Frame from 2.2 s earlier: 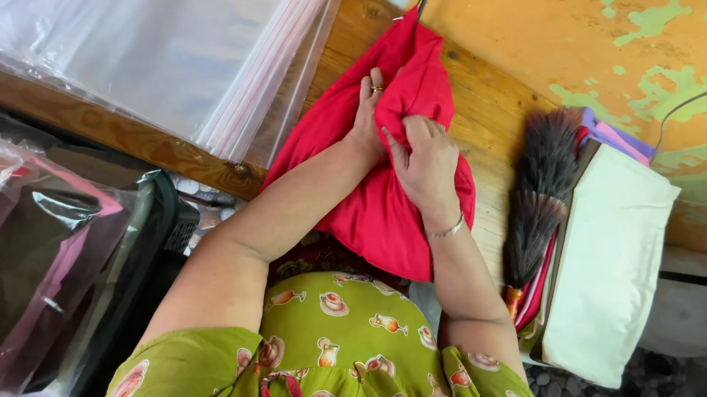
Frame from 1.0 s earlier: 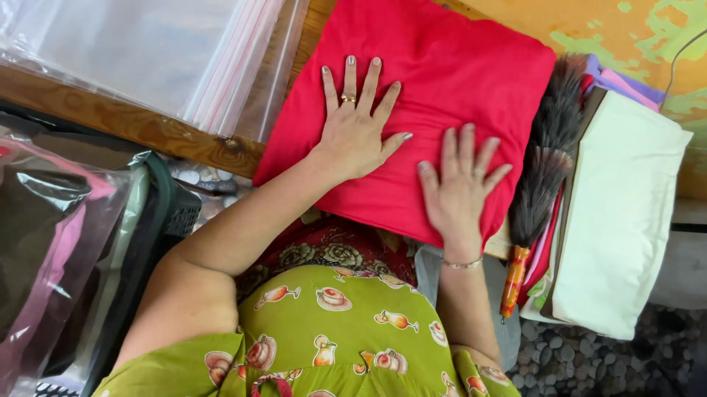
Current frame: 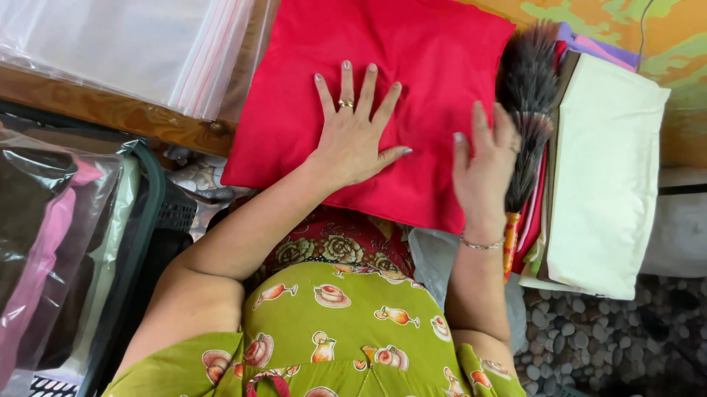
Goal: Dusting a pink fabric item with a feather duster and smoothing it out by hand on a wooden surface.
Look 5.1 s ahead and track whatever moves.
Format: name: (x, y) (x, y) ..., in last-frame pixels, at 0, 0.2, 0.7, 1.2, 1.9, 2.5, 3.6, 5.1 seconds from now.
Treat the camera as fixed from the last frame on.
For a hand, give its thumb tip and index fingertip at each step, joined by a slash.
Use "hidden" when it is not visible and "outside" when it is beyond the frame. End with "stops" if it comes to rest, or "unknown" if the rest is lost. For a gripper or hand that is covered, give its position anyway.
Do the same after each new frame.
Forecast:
pink-red fabric cushion: (376, 110) (373, 105) (331, 92) (341, 99) (406, 78) (382, 78) (369, 86) (370, 78)
feather duster with orange handle: (529, 143) (529, 143) (529, 143) (529, 143) (529, 143) (529, 143) (483, 127) (430, 87)
left hand: (412, 150)/(398, 82) (391, 151)/(399, 100) (434, 85)/(419, 54) (414, 127)/(411, 74) (418, 79)/(424, 13) (388, 117)/(362, 73) (379, 141)/(340, 73) (382, 64)/(365, 15)
right hand: (462, 134)/(477, 104) (450, 127)/(455, 118) (453, 97)/(450, 87) (448, 116)/(459, 87) (468, 108)/(479, 110) (404, 157)/(410, 142) (494, 163)/(501, 139) (444, 138)/(441, 105)

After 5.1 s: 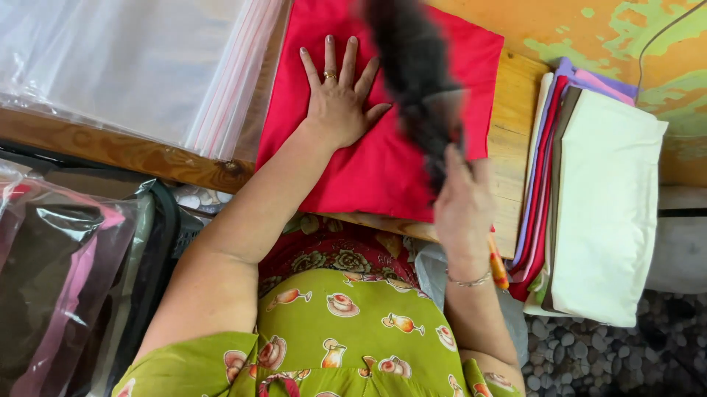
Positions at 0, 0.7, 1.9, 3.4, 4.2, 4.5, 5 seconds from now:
pink-red fabric cushion: (381, 116) (393, 120) (389, 139) (404, 151) (408, 136) (391, 147) (395, 144)
feather duster with orange handle: (440, 127) (421, 134) (440, 167) (506, 205) (407, 181) (485, 121) (500, 125)
left hand: (393, 105)/(377, 57) (394, 126)/(395, 84) (419, 98)/(406, 107) (394, 130)/(369, 60) (405, 162)/(388, 114) (395, 175)/(378, 119) (389, 171)/(374, 116)
right hand: (454, 177)/(451, 146) (449, 169)/(443, 147) (444, 210)/(451, 232) (525, 234)/(522, 251) (444, 207)/(430, 191) (494, 136)/(495, 121) (505, 147)/(504, 130)

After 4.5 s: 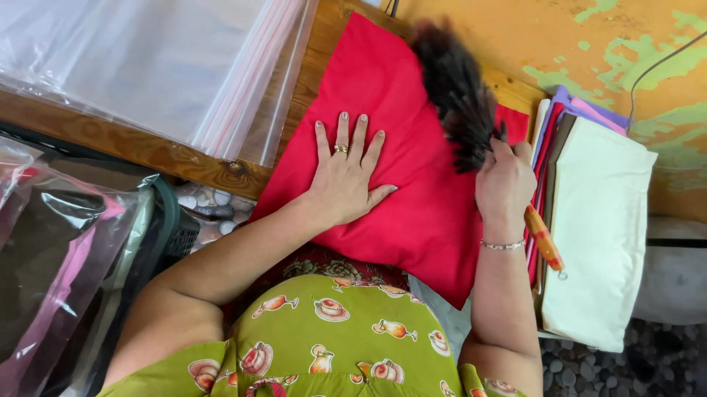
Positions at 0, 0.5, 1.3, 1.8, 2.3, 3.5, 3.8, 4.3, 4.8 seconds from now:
pink-red fabric cushion: (392, 160) (396, 157) (404, 158) (437, 147) (434, 145) (406, 128) (410, 128) (412, 145) (415, 145)
feather duster with orange handle: (483, 141) (496, 145) (431, 191) (436, 173) (460, 193) (532, 181) stops
left hand: (394, 187)/(380, 132) (389, 183)/(377, 129) (392, 132)/(387, 94) (413, 105)/(415, 77) (427, 200)/(417, 127) (359, 177)/(359, 162) (354, 176)/(356, 156) (379, 153)/(372, 137) (400, 126)/(391, 85)
right hand: (491, 156)/(492, 142) (501, 167)/(501, 151) (458, 224)/(454, 203) (444, 221)/(450, 193) (479, 234)/(477, 208) (368, 197)/(369, 175) (405, 193)/(412, 180) (462, 178)/(474, 165) (456, 167)/(484, 148)

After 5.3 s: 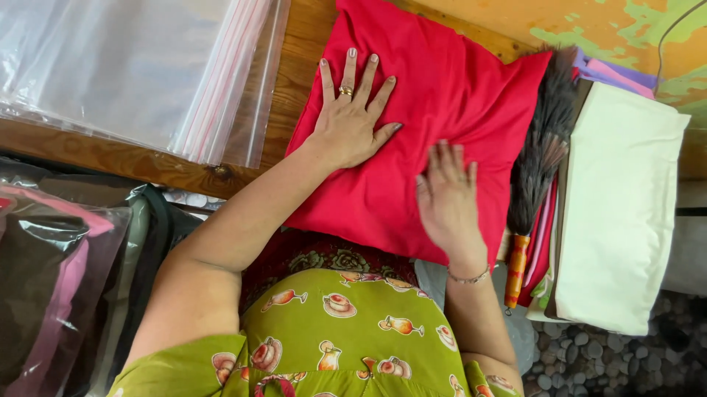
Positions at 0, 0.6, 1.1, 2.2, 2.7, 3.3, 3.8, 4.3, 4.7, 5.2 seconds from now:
pink-red fabric cushion: (414, 132) (377, 134) (372, 132) (361, 137) (370, 140) (403, 156) (405, 165) (408, 169) (408, 165) (393, 175)
left hand: (402, 125)/(394, 76) (440, 122)/(447, 83) (437, 141)/(431, 75) (437, 139)/(447, 99) (400, 55)/(369, 5) (407, 110)/(391, 54) (404, 123)/(365, 71) (399, 127)/(391, 79) (395, 119)/(380, 78) (404, 120)/(406, 78)
right hand: (417, 176)/(430, 145) (457, 173)/(456, 151) (447, 87)/(467, 88) (418, 102)/(433, 108) (452, 96)/(468, 76) (516, 101)/(526, 90) (357, 67)/(374, 59) (366, 85)/(376, 90) (463, 56)/(486, 60) (371, 134)/(389, 149)

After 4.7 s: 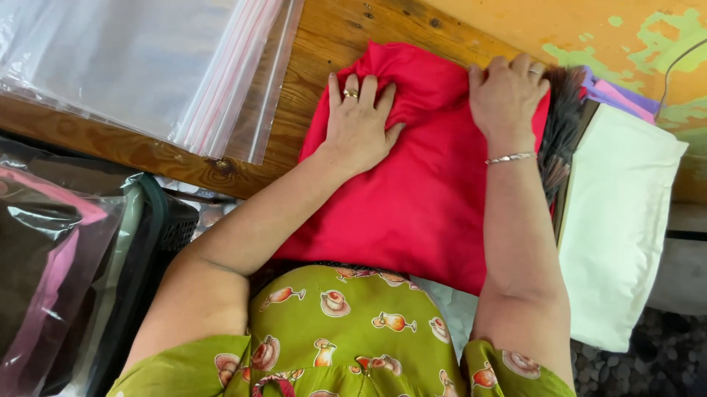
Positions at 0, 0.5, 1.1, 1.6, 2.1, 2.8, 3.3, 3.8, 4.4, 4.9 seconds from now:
pink-red fabric cushion: (411, 171) (397, 180) (397, 188) (423, 159) (419, 154) (436, 145) (415, 141) (421, 134) (388, 124) (427, 150)
left hand: (403, 124)/(392, 82) (411, 125)/(417, 84) (409, 135)/(416, 76) (415, 65)/(423, 10) (419, 171)/(424, 134) (397, 175)/(401, 150) (393, 164)/(388, 117) (376, 144)/(361, 108) (383, 184)/(382, 162) (390, 230)/(381, 195)
right hand: (475, 66)/(498, 72) (379, 139)/(396, 155) (403, 163)/(403, 154) (550, 110)/(592, 92) (415, 187)/(429, 153) (399, 197)/(401, 172) (469, 179)/(485, 168) (510, 177)/(536, 165) (439, 182)/(461, 162) (508, 231)/(532, 197)

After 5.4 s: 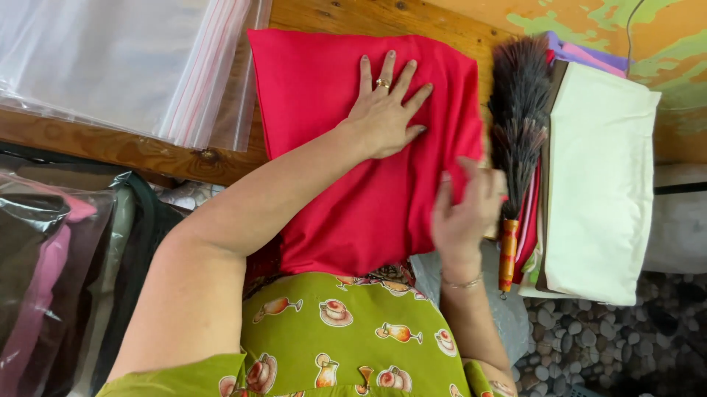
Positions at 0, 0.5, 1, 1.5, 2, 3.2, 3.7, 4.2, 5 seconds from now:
pink-red fabric cushion: (370, 154) (356, 152) (357, 153) (354, 148) (351, 132) (361, 122) (359, 114) (375, 121) (414, 113)
left hand: (418, 129)/(428, 87) (415, 151)/(418, 110) (413, 151)/(397, 84) (409, 125)/(393, 73) (375, 107)/(378, 93) (394, 118)/(393, 101) (364, 63)/(338, 39) (340, 124)/(346, 99) (380, 150)/(400, 113)
right hand: (443, 178)/(450, 163) (407, 184)/(395, 154) (438, 98)/(439, 114) (462, 94)/(503, 77) (431, 133)/(421, 101) (387, 135)/(415, 92) (437, 111)/(448, 111) (384, 175)/(439, 133) (416, 163)/(411, 140)

